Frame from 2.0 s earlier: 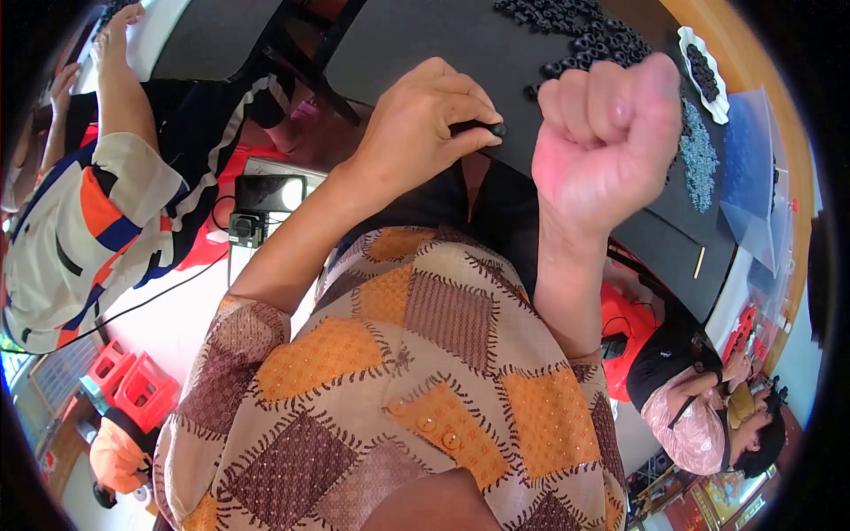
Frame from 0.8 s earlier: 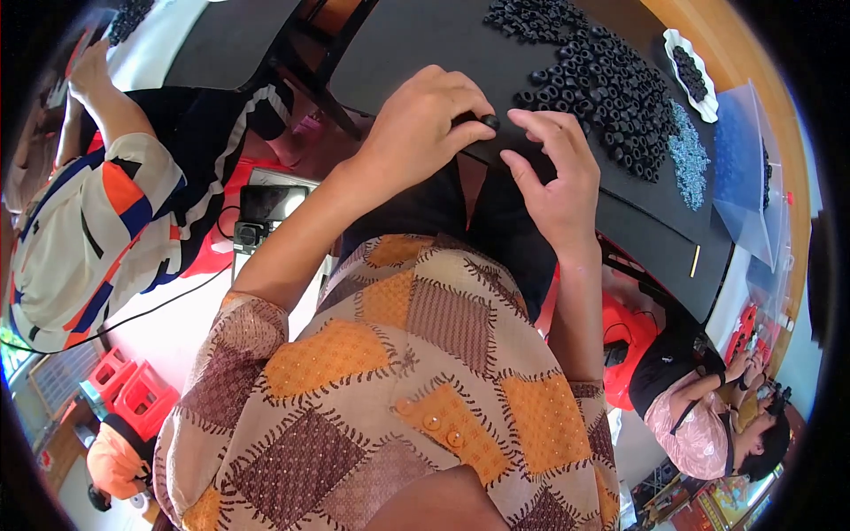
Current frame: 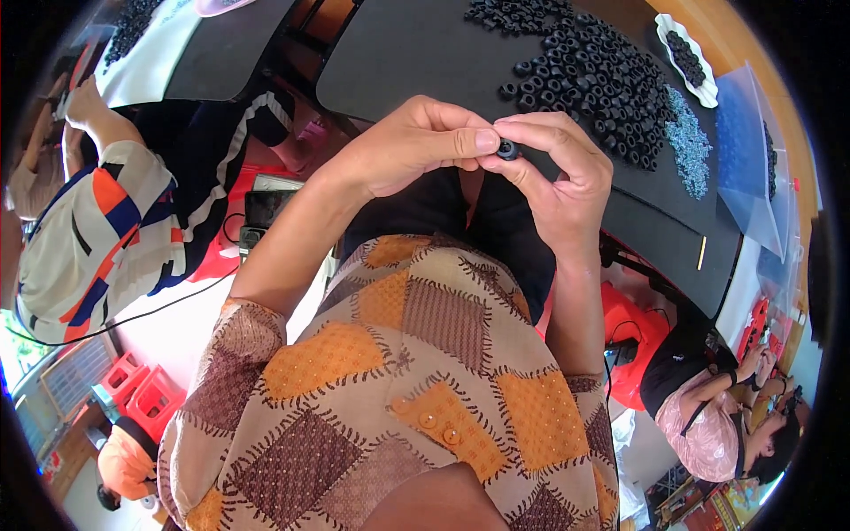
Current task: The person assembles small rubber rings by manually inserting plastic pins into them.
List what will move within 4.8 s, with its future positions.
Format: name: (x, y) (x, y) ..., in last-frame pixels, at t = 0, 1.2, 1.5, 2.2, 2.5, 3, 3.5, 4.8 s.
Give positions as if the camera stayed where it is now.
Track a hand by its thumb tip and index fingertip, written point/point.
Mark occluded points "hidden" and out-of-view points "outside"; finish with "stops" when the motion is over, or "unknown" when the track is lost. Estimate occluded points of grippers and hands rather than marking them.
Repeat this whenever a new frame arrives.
black rubber ring: hidden hidden hidden (540, 60) (489, 79) (487, 77) (523, 111) (512, 118)
small light blue pin: hidden hidden hidden hidden hidden hidden (602, 141) (527, 121)
left hand: (484, 134)/(500, 149) (461, 77)/(460, 99) (541, 115)/(532, 105) (534, 66)/(533, 52) (481, 86)/(484, 70) (479, 84)/(485, 65) (513, 122)/(523, 96) (499, 127)/(507, 104)
right hand: (491, 156)/(502, 127) (707, 152)/(702, 150) (678, 178)/(677, 190) (673, 165)/(679, 160) (680, 172)/(683, 167) (678, 171)/(677, 161) (604, 150)/(613, 141) (537, 130)/(544, 120)

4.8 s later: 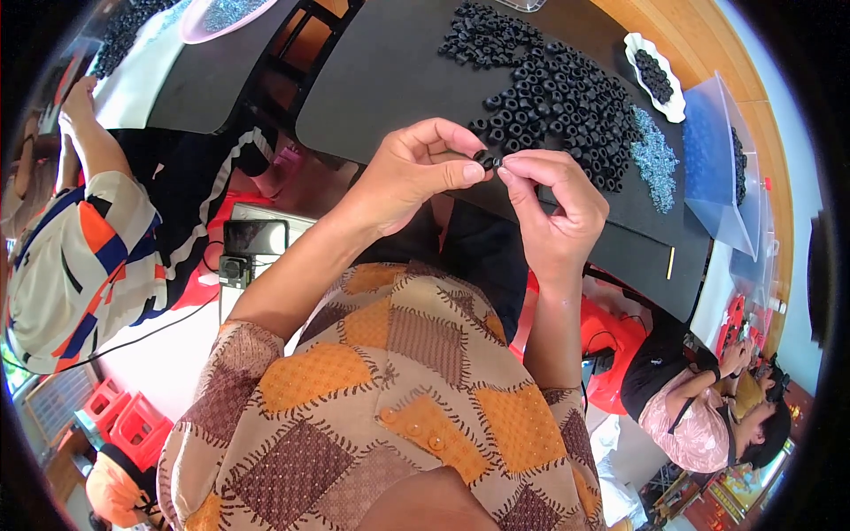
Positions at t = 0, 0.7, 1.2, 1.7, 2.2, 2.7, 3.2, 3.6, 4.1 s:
black rubber ring: (485, 159) (451, 127) (434, 106) (441, 118) (463, 151) (465, 156) (455, 161) (451, 160) (446, 155)
small light blue pin: (498, 162) (459, 126) (433, 104) (442, 118) (463, 151) hidden hidden hidden hidden
black plastic plug: hidden hidden hidden hidden (480, 157) (480, 160) (467, 166) (464, 166) (455, 155)
left hand: (472, 169)/(479, 145) (444, 138)/(449, 118) (419, 113)/(429, 95) (429, 126)/(437, 104) (456, 167)/(463, 137) (457, 170)/(462, 146) (446, 172)/(452, 148) (445, 169)/(452, 147) (439, 163)/(446, 145)
right hand: (508, 169)/(515, 162) (478, 138)/(467, 112) (482, 71)/(494, 65) (495, 114)/(499, 110) (480, 171)/(489, 155) (482, 171)/(491, 160) (471, 179)/(478, 169) (469, 173)/(478, 169) (455, 167)/(465, 153)

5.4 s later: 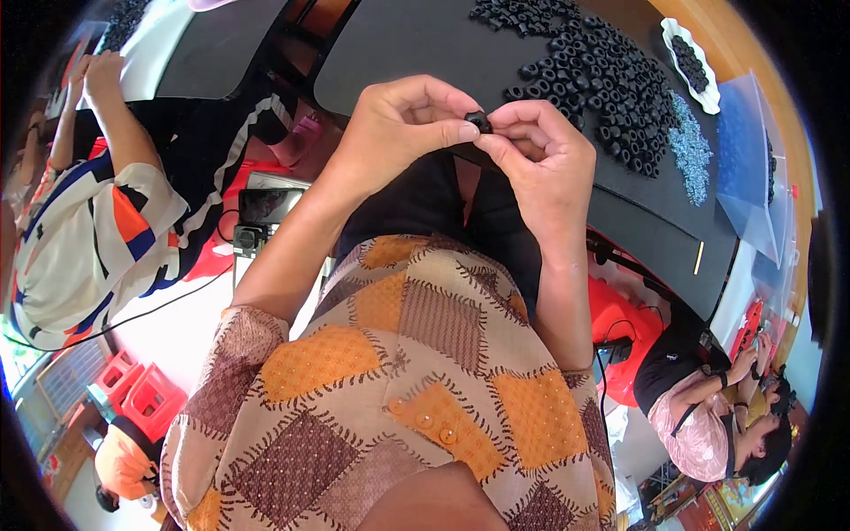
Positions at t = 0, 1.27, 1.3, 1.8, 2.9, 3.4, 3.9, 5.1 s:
black rubber ring: (475, 122) (482, 121) (481, 122) (472, 116) (489, 117) (491, 118) (499, 121) (497, 103)
left hand: (467, 134)/(471, 110) (470, 132)/(475, 110) (470, 133)/(476, 111) (462, 124)/(472, 108) (486, 125)/(499, 84) (486, 125)/(489, 107) (489, 129)/(487, 110) (493, 114)/(487, 113)
right hand: (482, 138)/(495, 122) (492, 136)/(500, 126) (492, 137)/(500, 126) (482, 130)/(491, 117) (496, 118)/(501, 113) (503, 116)/(504, 118) (555, 72)/(534, 96) (551, 97)/(559, 75)

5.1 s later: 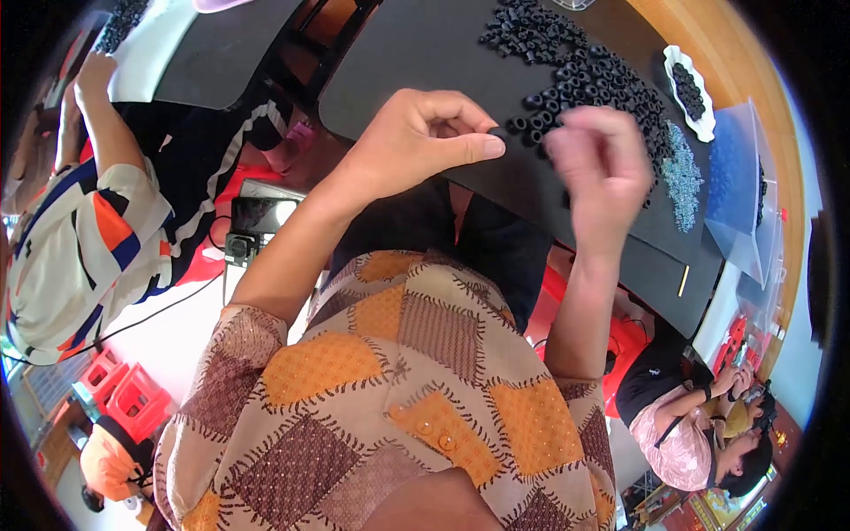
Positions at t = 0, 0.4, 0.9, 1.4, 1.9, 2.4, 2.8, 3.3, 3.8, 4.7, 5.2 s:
black rubber ring: (497, 135) (524, 166) (774, 229) hidden hidden hidden hidden hidden hidden hidden hidden
left hand: (492, 148)/(486, 145) (516, 166)/(512, 177) (458, 112)/(470, 97) (459, 103)/(463, 56) (457, 107)/(461, 57) (460, 112)/(468, 65) (467, 122)/(472, 74) (467, 126)/(471, 79) (465, 126)/(472, 80) (521, 75)/(532, 56) (555, 49)/(558, 44)
right hand: (552, 139)/(562, 116) (515, 176)/(530, 152) (767, 231)/(774, 223) (714, 210)/(730, 200) (642, 192)/(665, 164) (666, 187)/(678, 171) (647, 113)/(649, 112) (640, 116)/(640, 107) (639, 98)/(640, 89) (697, 177)/(699, 170) (697, 186)/(698, 179)

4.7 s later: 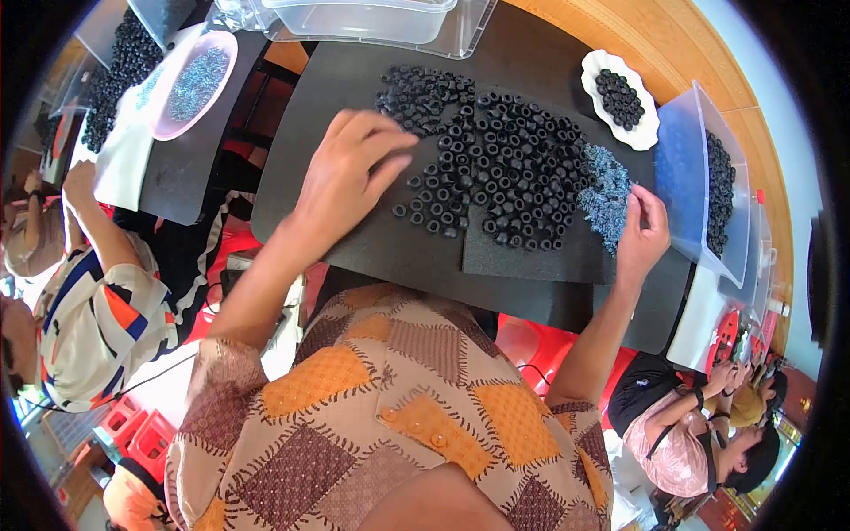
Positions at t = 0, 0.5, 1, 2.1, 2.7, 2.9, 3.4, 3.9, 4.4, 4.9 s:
black rubber ring: hidden hidden hidden hidden (401, 187) (394, 172) (404, 183) (416, 191) (425, 198) (422, 200)
left hand: (400, 159)/(407, 138) (448, 110)/(450, 103) (458, 112)/(462, 102) (434, 120)/(436, 105) (399, 200)/(402, 179) (397, 187)/(396, 169) (400, 190)/(401, 169) (406, 203)/(410, 179) (417, 214)/(420, 187) (411, 214)/(416, 187)
right hand: (633, 195)/(635, 186) (636, 203)/(637, 195) (633, 203)/(634, 196) (623, 200)/(629, 192) (595, 222)/(601, 217) (597, 223)/(601, 219) (596, 224)/(600, 216) (596, 229)/(603, 218) stops

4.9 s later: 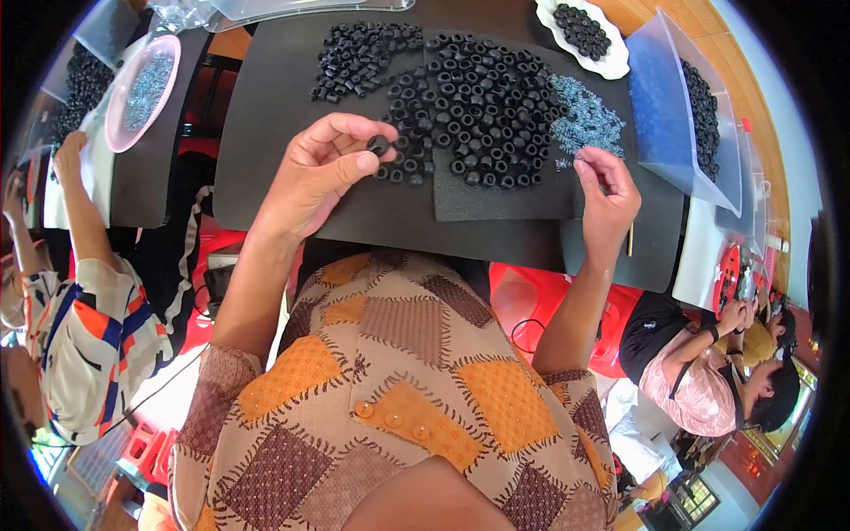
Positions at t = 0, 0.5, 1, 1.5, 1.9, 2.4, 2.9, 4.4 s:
black rubber ring: (379, 145) (407, 162) (401, 160) (389, 173) (355, 158) (328, 134) (335, 131) (369, 144)
small light blue pin: (578, 157) (430, 161) (413, 163) (390, 175) (356, 157) (329, 133) (336, 131) hidden
black plastic plug: hidden hidden hidden hidden hidden hidden (409, 81) (383, 145)
left hand: (369, 161)/(370, 132) (400, 176)/(404, 144) (399, 182)/(394, 151) (385, 190)/(383, 164) (349, 174)/(351, 148) (316, 149)/(324, 118) (319, 146)/(330, 115) (361, 161)/(360, 134)
right hand: (579, 163)/(582, 153) (439, 169)/(442, 155) (425, 170)/(423, 157) (401, 178)/(404, 161) (397, 115)/(402, 107) (418, 70)/(415, 64) (420, 84)/(417, 73) (385, 158)/(386, 139)

